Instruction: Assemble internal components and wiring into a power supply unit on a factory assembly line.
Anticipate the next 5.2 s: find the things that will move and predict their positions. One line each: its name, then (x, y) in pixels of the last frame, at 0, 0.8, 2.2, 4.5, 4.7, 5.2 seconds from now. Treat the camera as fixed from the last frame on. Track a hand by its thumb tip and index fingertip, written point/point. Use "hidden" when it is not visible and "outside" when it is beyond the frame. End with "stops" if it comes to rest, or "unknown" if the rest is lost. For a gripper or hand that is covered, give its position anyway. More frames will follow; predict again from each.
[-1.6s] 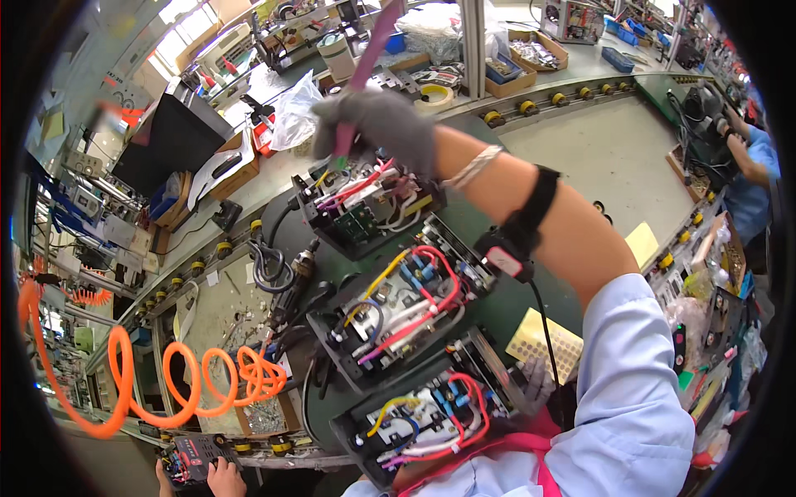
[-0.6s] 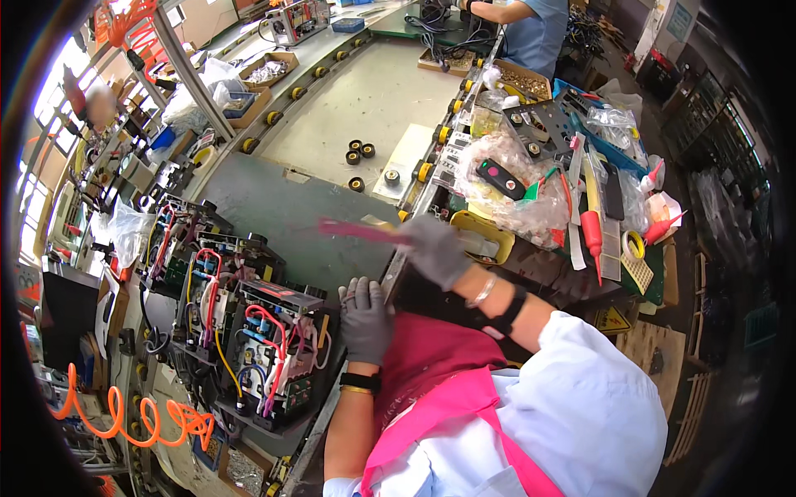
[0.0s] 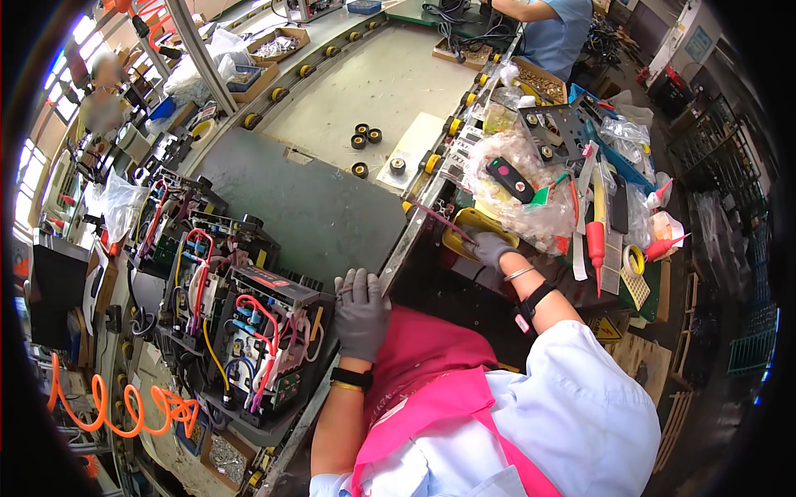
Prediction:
open power supply unit: (267, 345) (267, 345) (264, 344) (334, 332) (317, 351) (300, 372)
left hand: (383, 298)/(370, 275) (383, 299)/(371, 276) (269, 423)/(225, 397) (363, 417)/(317, 403) (347, 424)/(312, 418) (215, 436)/(190, 427)
right hand: (464, 245)/(468, 243) (477, 248)/(482, 246) (304, 252)/(296, 262) (383, 262)/(365, 265) (365, 290)/(344, 281) (302, 210)/(295, 194)

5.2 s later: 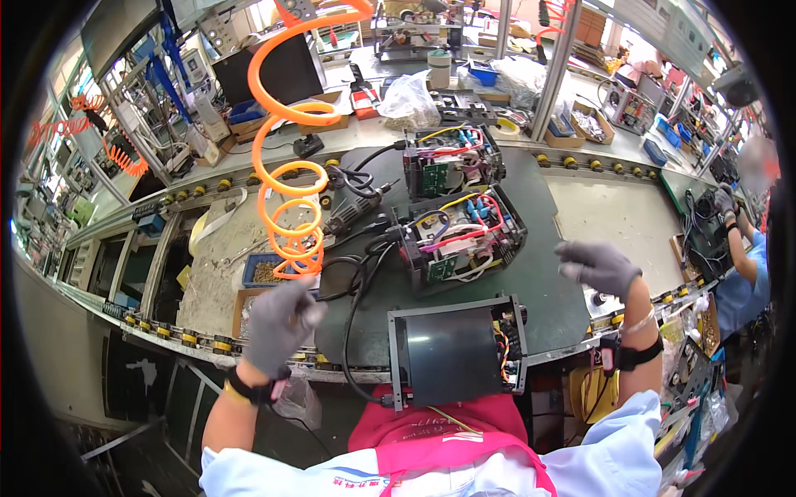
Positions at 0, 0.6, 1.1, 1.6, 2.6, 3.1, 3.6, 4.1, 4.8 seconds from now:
open power supply unit: (460, 239) (460, 239) (460, 239) (460, 239) (460, 239) (460, 239) (455, 237) (460, 232) (431, 252)
black pneumatic screwdriver: (348, 214) (348, 214) (335, 183) (297, 148) (658, 318) (655, 328) (646, 330) stops
orange coiled air hose: (292, 168) (271, 175) (235, 114) hidden (725, 266) (739, 264) (725, 234) stops
left hand: (325, 312)/(317, 284) (263, 268)/(269, 261) (230, 173)/(244, 169) outside (320, 273)/(324, 262) (331, 275)/(329, 256) (379, 229)/(381, 217) (412, 214)/(409, 187) (382, 274)/(380, 252)
right hand: (563, 270)/(560, 253) (522, 216)/(516, 204) (655, 283)/(644, 272) (402, 262)/(423, 161) (649, 311)/(657, 315) (645, 327)/(666, 334) (528, 216)/(527, 207) (510, 228)/(497, 213) (477, 269)/(485, 206)

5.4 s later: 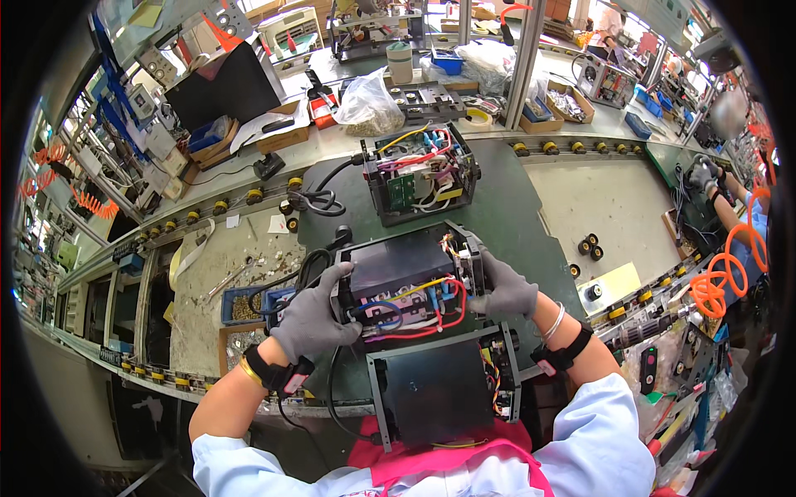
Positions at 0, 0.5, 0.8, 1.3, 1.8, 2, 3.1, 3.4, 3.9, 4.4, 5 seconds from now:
open power supply unit: (408, 283) (428, 270) stops
open power supply unit: (419, 171) (419, 171) (419, 171) (417, 177) (405, 171) (395, 190) (410, 185) (397, 181) stops
red glue squeeze bottle: (647, 455) (647, 455) (647, 455) (647, 455) (647, 455) (647, 455) (647, 455) (647, 455) (668, 415) (700, 284) (451, 115)
left hand: (357, 327)/(348, 263) (388, 331)/(380, 259) (342, 195)/(336, 173) (371, 155)/(364, 167) (354, 179)/(355, 145) (357, 226)/(353, 195) (424, 180)/(417, 175) (386, 196)/(402, 168) (374, 238)/(382, 217) (370, 213)/(363, 178) (377, 203)/(381, 170)
right hand: (465, 305)/(466, 240) (482, 313)/(493, 236) (504, 194)/(498, 171) (446, 147)/(450, 176) (443, 200)/(455, 158) (437, 227)/(451, 161) (712, 384)/(718, 370) (680, 419)/(685, 414) (645, 449)/(659, 443) (691, 291)/(725, 252) (442, 116)/(458, 96)

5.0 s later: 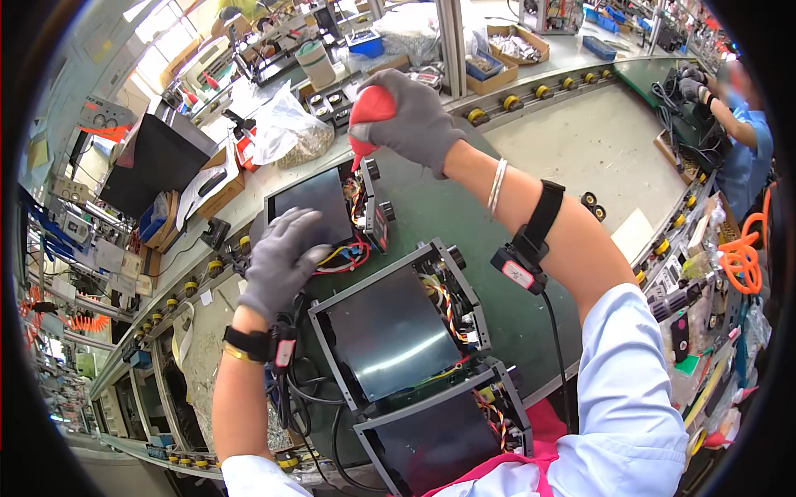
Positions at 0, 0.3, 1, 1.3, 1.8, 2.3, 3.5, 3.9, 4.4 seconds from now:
red glue squeeze bottle: (369, 118) (355, 128) (349, 128) (345, 143) (371, 133) (375, 142) (416, 141) (400, 164) (404, 163)
left hand: (321, 255)/(313, 216) (370, 250)/(356, 205) (357, 248)/(362, 209) (352, 253)/(360, 211) (344, 251)/(360, 213) (351, 252)/(356, 212) (317, 272)/(292, 217) (298, 289)/(257, 249) (295, 274)/(262, 239)
right hand: (354, 129)/(369, 92) (343, 143)/(349, 105) (345, 146)/(346, 107) (340, 156)/(342, 119) (364, 143)/(385, 120) (366, 151)/(388, 127) (402, 151)/(417, 110) (383, 174)/(392, 129) (389, 174)/(396, 130)

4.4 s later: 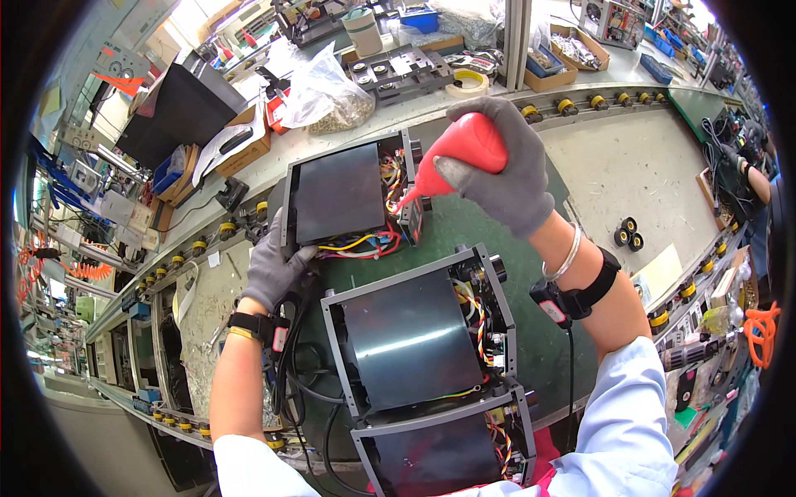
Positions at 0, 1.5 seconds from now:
open power supply unit: (351, 199) (337, 174)
red glue squeeze bottle: (459, 152) (422, 170)
left hand: (312, 251)/(281, 208) (273, 193)/(278, 203)
right hand: (442, 163)/(457, 113) (423, 182)/(420, 157)

